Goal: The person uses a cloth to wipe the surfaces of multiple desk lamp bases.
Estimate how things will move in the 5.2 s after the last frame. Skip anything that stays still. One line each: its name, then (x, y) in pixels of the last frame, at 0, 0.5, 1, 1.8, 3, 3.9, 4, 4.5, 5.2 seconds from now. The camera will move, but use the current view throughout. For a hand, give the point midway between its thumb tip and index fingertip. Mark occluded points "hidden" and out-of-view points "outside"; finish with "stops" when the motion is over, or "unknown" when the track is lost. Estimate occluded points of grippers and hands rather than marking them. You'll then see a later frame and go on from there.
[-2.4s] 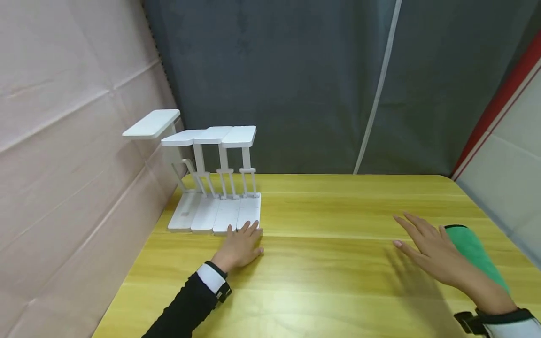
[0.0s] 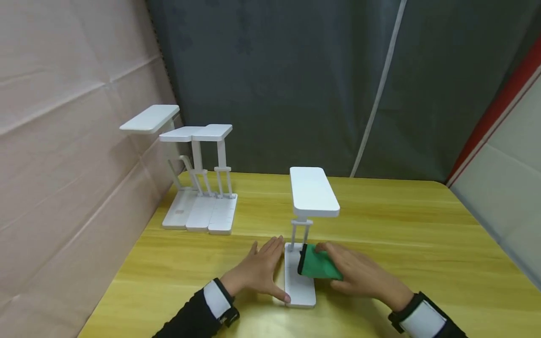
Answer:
green cloth with black trim: (321, 264) (309, 265) (315, 310) (303, 271) (314, 264) (314, 274) (307, 259) (300, 268) (323, 282)
right hand: (327, 267) (309, 273) (318, 311) (306, 278) (314, 269) (314, 278) (308, 267) (304, 276) (325, 280)

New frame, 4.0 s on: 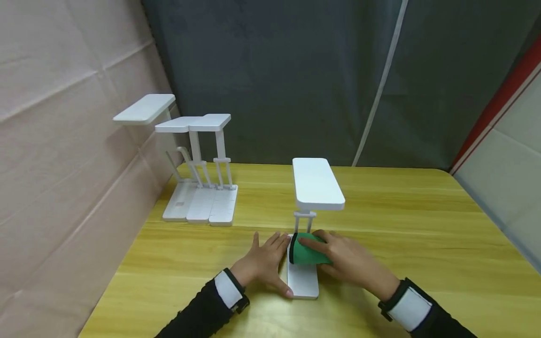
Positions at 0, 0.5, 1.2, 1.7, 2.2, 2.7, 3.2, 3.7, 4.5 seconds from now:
green cloth with black trim: (309, 252) (303, 260) (326, 274) (324, 240) (327, 264) (338, 299) (322, 239) (325, 264) (299, 327)
right hand: (311, 259) (307, 268) (328, 272) (331, 242) (331, 269) (342, 294) (331, 242) (331, 268) (297, 337)

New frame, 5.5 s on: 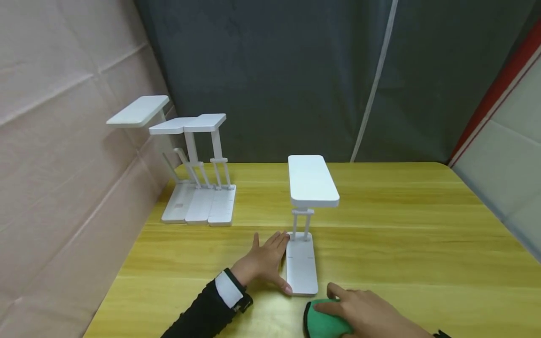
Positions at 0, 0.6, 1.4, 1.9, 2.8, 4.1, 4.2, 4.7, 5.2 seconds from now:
green cloth with black trim: (328, 322) (310, 316) (335, 266) (304, 255) (304, 256) (300, 268) (301, 273) (316, 302) (326, 313)
right hand: (321, 329) (314, 313) (335, 270) (308, 260) (306, 263) (306, 273) (308, 276) (318, 306) (327, 322)

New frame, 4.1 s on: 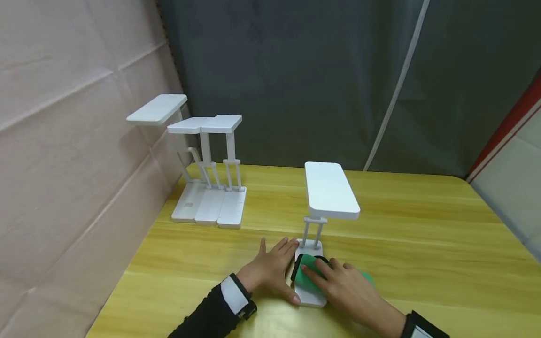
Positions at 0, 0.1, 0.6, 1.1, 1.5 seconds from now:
green cloth with black trim: (309, 277) (311, 282) (326, 313) (337, 326) (341, 327)
white folding desk lamp: (315, 220) (315, 220) (315, 220) (325, 215) (332, 211)
right hand: (316, 282) (318, 285) (327, 318) (337, 336) outside

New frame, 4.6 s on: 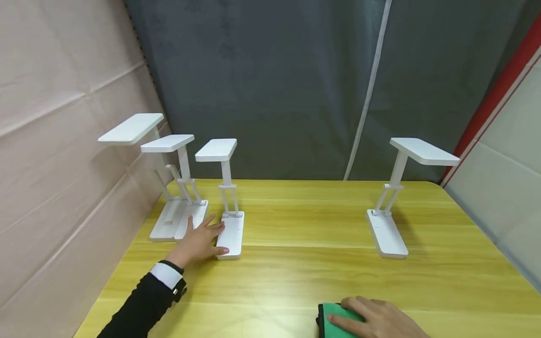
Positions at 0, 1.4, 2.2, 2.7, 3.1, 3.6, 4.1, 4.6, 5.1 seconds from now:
green cloth with black trim: (340, 317) (331, 306) (305, 310) (305, 305) (301, 281) (308, 319) (293, 276) (289, 295) (302, 292)
white folding desk lamp: (227, 187) (290, 235) stops
left hand: (228, 240) (288, 300) (283, 294) stops
right hand: outside (331, 312) (305, 314) (307, 306) (306, 284) (311, 324) (299, 280) (295, 297) (306, 295)

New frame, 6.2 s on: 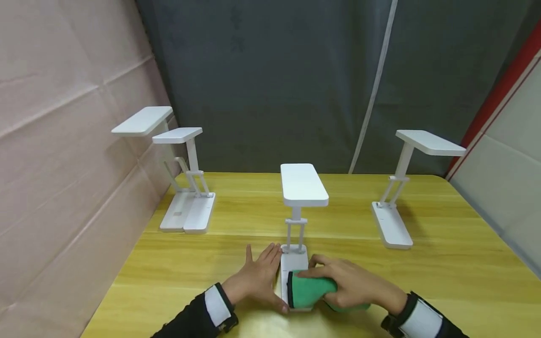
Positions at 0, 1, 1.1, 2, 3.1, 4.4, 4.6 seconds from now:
green cloth with black trim: (314, 290) (324, 323) (326, 313) (322, 273) (318, 257) (291, 333) (286, 329)
right hand: (314, 289) (320, 320) (323, 307) (328, 277) (327, 259) outside outside

